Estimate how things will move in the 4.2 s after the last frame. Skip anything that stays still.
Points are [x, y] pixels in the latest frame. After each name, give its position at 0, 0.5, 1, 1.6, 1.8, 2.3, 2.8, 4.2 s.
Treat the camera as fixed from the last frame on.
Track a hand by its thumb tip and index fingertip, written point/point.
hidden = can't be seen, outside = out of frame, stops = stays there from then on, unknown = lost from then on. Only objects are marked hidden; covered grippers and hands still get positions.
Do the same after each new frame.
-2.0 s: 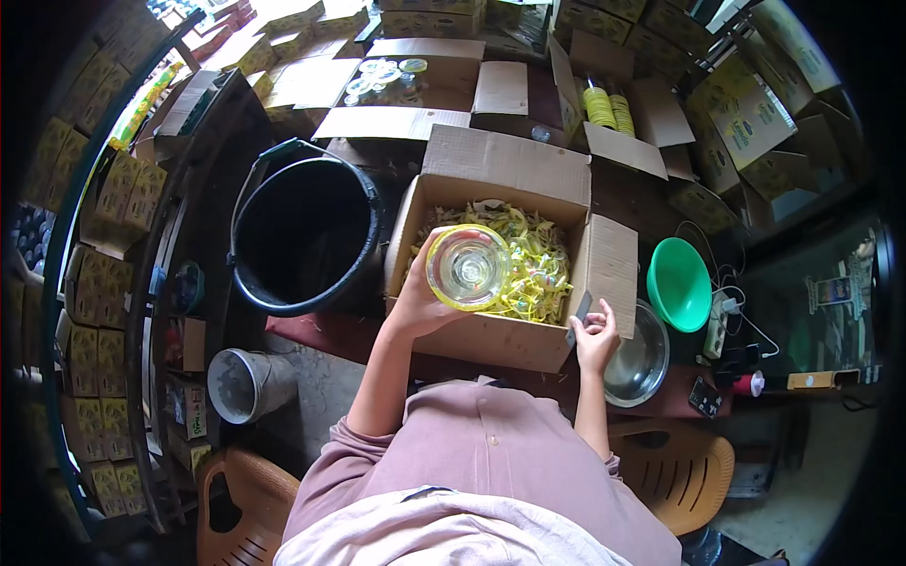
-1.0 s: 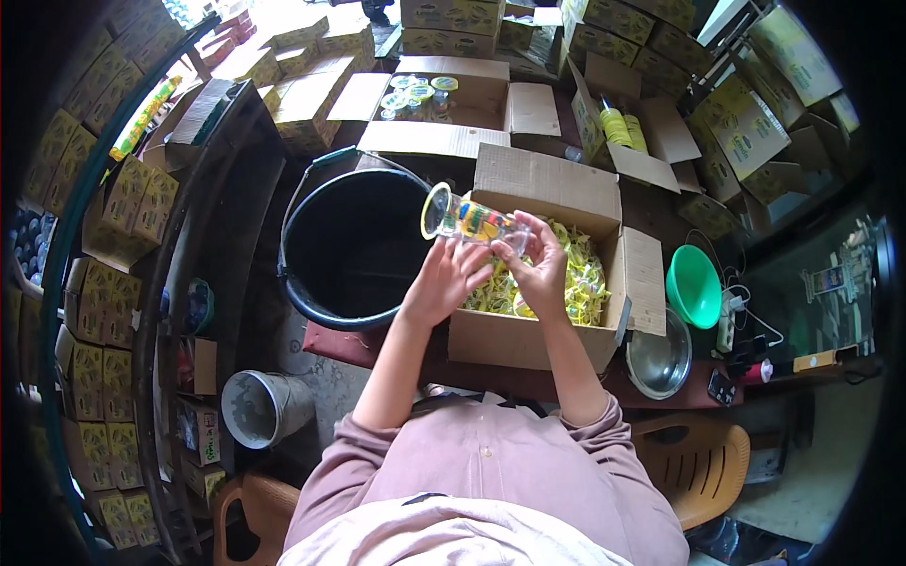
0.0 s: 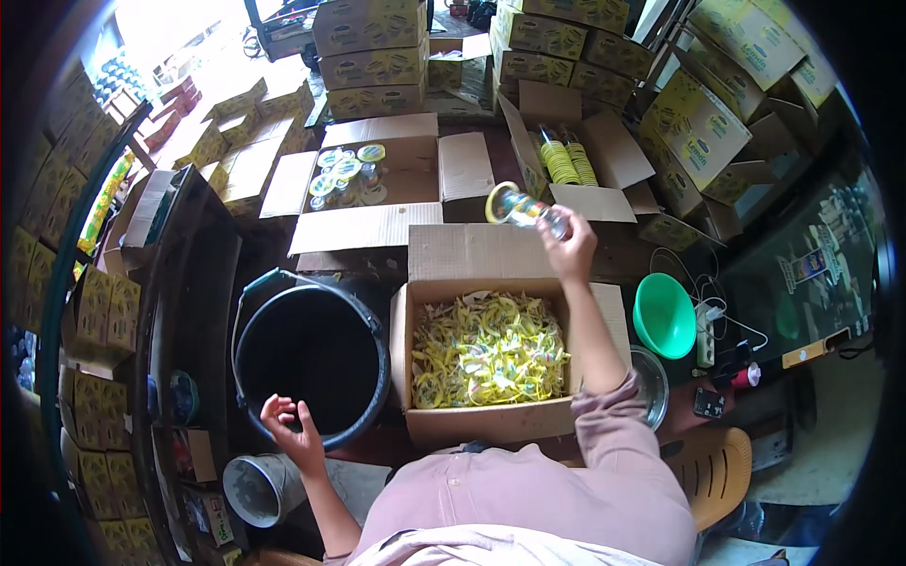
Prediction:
clear plastic cup with yellow rim: [527, 212] [507, 212] [505, 227] [504, 212] stops
clear plastic cup with yellow lemon lid: [371, 157] [371, 157] [371, 157] [371, 157] [371, 157] [371, 157] [373, 157] [380, 433]
left hand: [299, 405]/[279, 395] [296, 414]/[280, 406] [295, 418]/[280, 413] [300, 428]/[281, 420] [296, 434]/[278, 428] [282, 437]/[274, 441] [284, 434]/[276, 438] [341, 422]/[345, 386]
right hand: [539, 222]/[555, 210] [507, 232]/[512, 210] [505, 255]/[506, 232] [556, 218]/[553, 214] [484, 188]/[478, 176] [389, 189]/[369, 169] [380, 192]/[369, 172] [557, 401]/[568, 401]

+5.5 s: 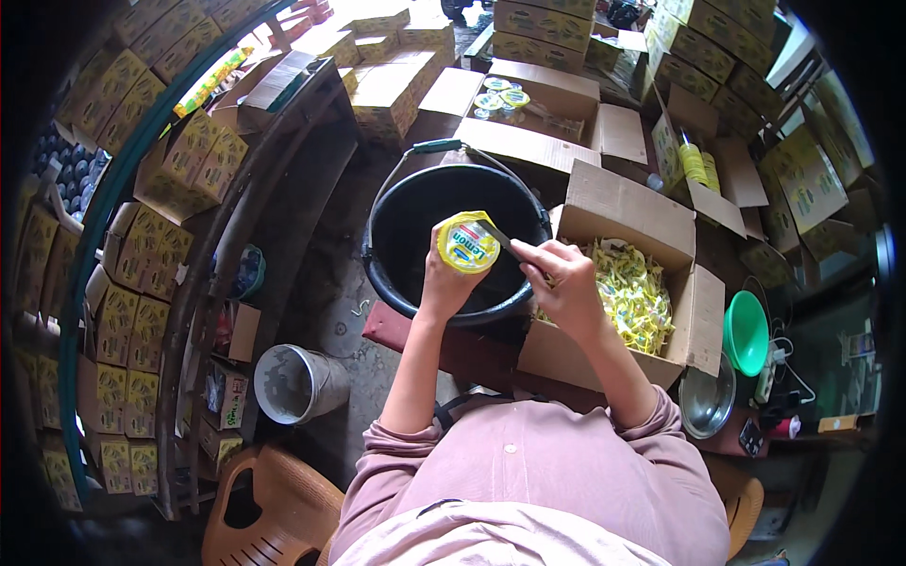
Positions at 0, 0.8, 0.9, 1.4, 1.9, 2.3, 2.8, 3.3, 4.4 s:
small metal knife blade: [503, 241] [475, 239] [475, 237] [477, 240] [511, 260] [503, 242] [493, 247] [488, 254] [542, 224]
right hand: [532, 269]/[517, 244] [508, 268]/[490, 248] [508, 268]/[491, 248] [515, 270]/[494, 251] [558, 280]/[529, 263] [535, 244]/[503, 246] [524, 246]/[494, 251] [530, 249]/[500, 255] [585, 227]/[561, 225]

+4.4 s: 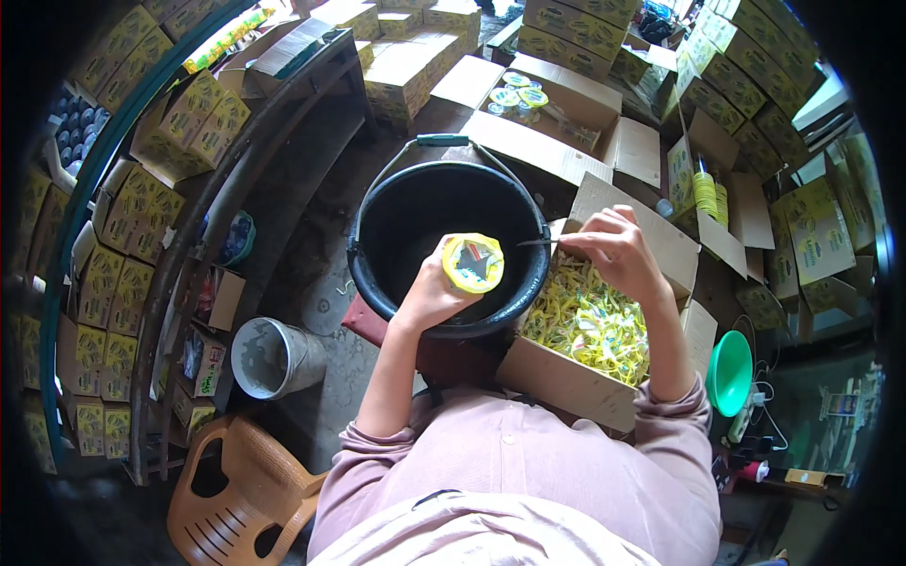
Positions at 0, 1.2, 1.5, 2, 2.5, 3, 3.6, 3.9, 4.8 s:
clear plastic cup with yellow lemon lid: [473, 265] [419, 219] [413, 212] [425, 288] [446, 272] [433, 273] [417, 282] [429, 262] [668, 346]
small metal knife blade: [542, 242] [611, 305] [613, 307] [624, 329] [660, 363] [689, 396] [703, 395] [704, 381] [693, 359]
left hand: [489, 289]/[480, 246] [431, 242]/[441, 206] [423, 236]/[438, 195] [436, 311]/[424, 279] [444, 307]/[424, 283] [444, 296]/[416, 271] [421, 303]/[415, 240] [435, 288]/[428, 240] [659, 372]/[673, 316]
right hand: [587, 253]/[563, 248] [603, 328]/[613, 307] [604, 329]/[614, 308] [612, 350]/[626, 331] [647, 382]/[661, 368] [674, 413]/[687, 402] [693, 407]/[704, 398] [690, 396]/[702, 387] [706, 378]/[716, 365]

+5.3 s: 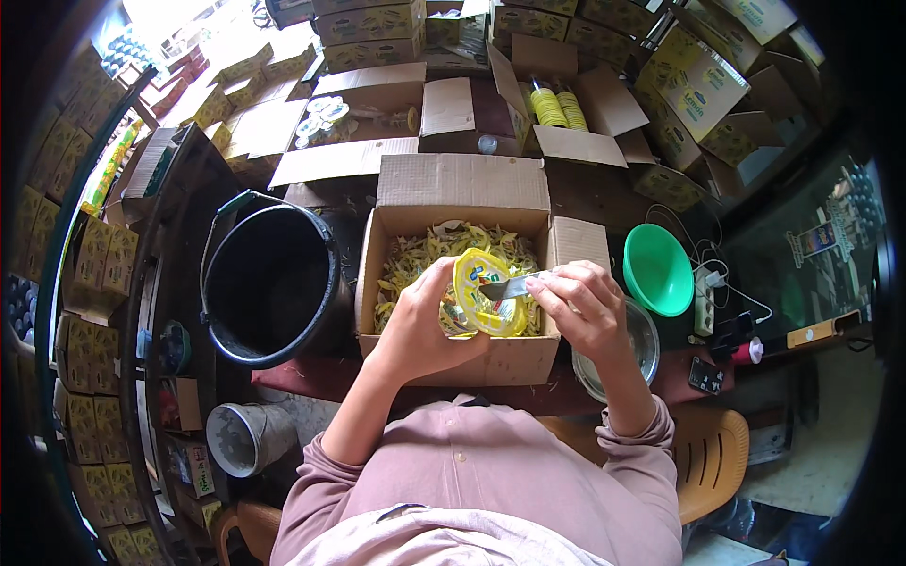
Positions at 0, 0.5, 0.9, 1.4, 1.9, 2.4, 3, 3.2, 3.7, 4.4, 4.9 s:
clear plastic cup with yellow lemon lid: [483, 296] [487, 308] [488, 328] [491, 306] [484, 301] [484, 337] [474, 331] [482, 305] [494, 310] [493, 322] [485, 342]
small metal knife blade: [508, 289] [506, 297] [516, 308] [522, 272] [512, 283] [518, 286] [511, 287] [513, 283] [518, 285] [519, 287] [512, 284]
left hand: [484, 329]/[467, 264] [492, 346]/[491, 286] [494, 368]/[508, 326] [496, 342]/[498, 264] [500, 341]/[502, 282] [484, 380]/[509, 337] [470, 363]/[502, 332] [478, 342]/[488, 281] [498, 347]/[497, 286] [492, 371]/[513, 339] [458, 380]/[514, 372]
right hand: [544, 300]/[534, 284] [533, 303]/[518, 280] [526, 305]/[516, 282] [535, 284]/[533, 254] [528, 295]/[519, 268] [518, 308]/[513, 288] [511, 310]/[504, 295] [517, 300]/[508, 286] [525, 296]/[519, 279] [529, 299]/[527, 283] [513, 308]/[510, 292]

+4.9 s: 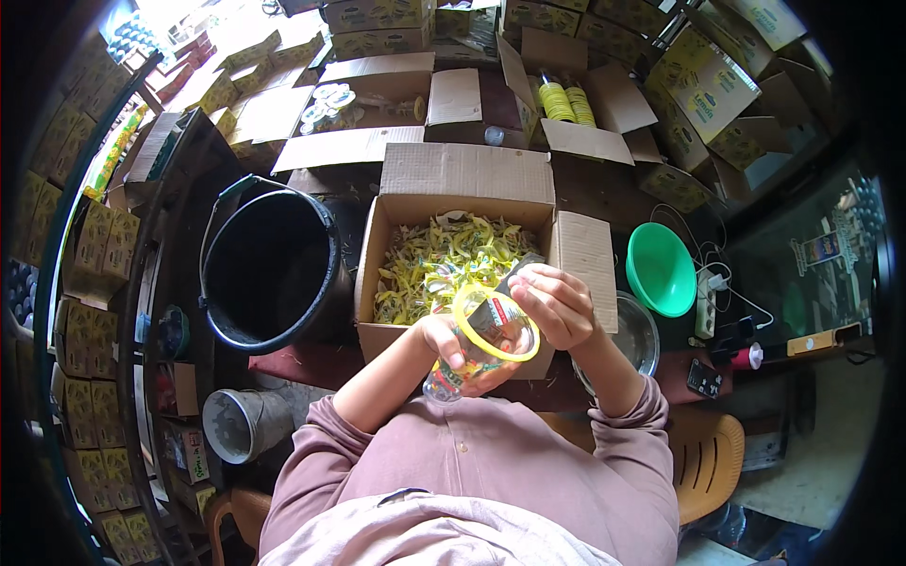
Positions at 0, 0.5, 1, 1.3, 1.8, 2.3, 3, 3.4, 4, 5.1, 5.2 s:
clear plastic cup with yellow lemon lid: [486, 334] [478, 336] [458, 332] [477, 328] [453, 324] [421, 316] [427, 280] [442, 278] [431, 267] stops
small metal knife blade: [515, 276] [495, 282] [510, 285] [516, 287] [524, 289] [512, 282] [535, 254] [454, 296] [487, 269] [474, 290] [459, 287]
left hand: [457, 372]/[513, 366] [423, 346]/[484, 374] [398, 353]/[490, 352] [456, 382]/[497, 337] [444, 351]/[462, 277] [420, 350]/[430, 267] [424, 308]/[429, 242] [440, 294]/[436, 193] [425, 294]/[407, 190] [426, 298]/[396, 201] [429, 303]/[405, 202]
right hand: [515, 301]/[512, 284] [497, 304]/[496, 287] [556, 266]/[534, 226] [556, 295]/[537, 268] [534, 309]/[527, 283] [514, 305]/[516, 275] [550, 278]/[568, 244] [467, 301]/[478, 287] [514, 286]/[530, 284] [486, 291]/[499, 289] [470, 289]/[480, 285]

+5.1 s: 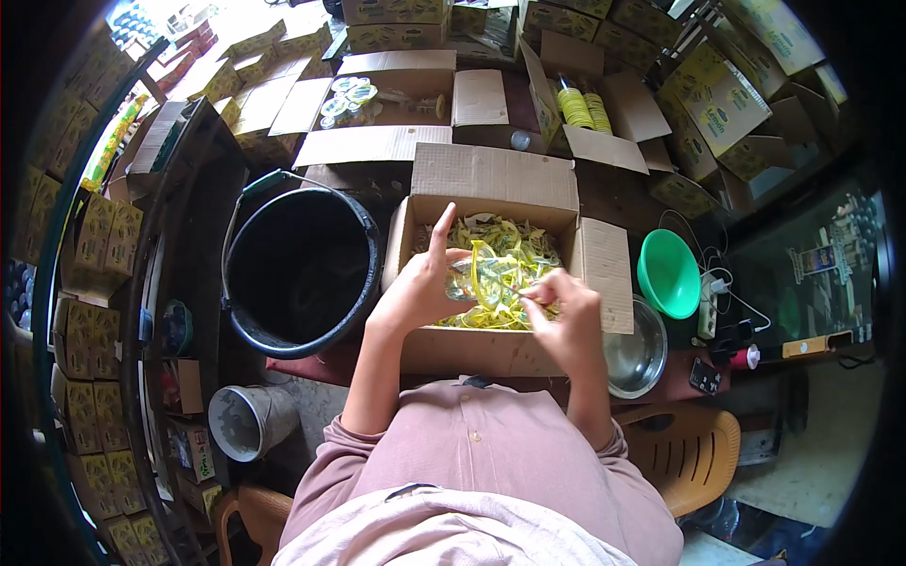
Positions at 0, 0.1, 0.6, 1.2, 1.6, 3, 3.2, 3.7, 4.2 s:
clear plastic cup with yellow lemon lid: [471, 276] [478, 278] [467, 260] [487, 266] [482, 260] [496, 278] [494, 273] [503, 288] [498, 277]
small metal knife blade: [521, 296] [506, 293] [553, 248] [540, 252] [535, 274] [554, 256] [549, 270] [551, 258] [547, 253]
left hand: [471, 302]/[446, 207] [473, 306]/[455, 209] [473, 294]/[466, 235] [507, 298]/[486, 223] [522, 306]/[486, 223] [516, 319]/[508, 247] [517, 315]/[502, 239] [515, 333]/[513, 259] [520, 319]/[503, 244]
right hand: [531, 297]/[546, 296] [515, 294]/[528, 292] [562, 267]/[569, 252] [536, 276]/[544, 259] [532, 287]/[542, 271] [542, 284]/[553, 265] [537, 291]/[549, 274] [545, 288]/[554, 263] [541, 281]/[548, 256]

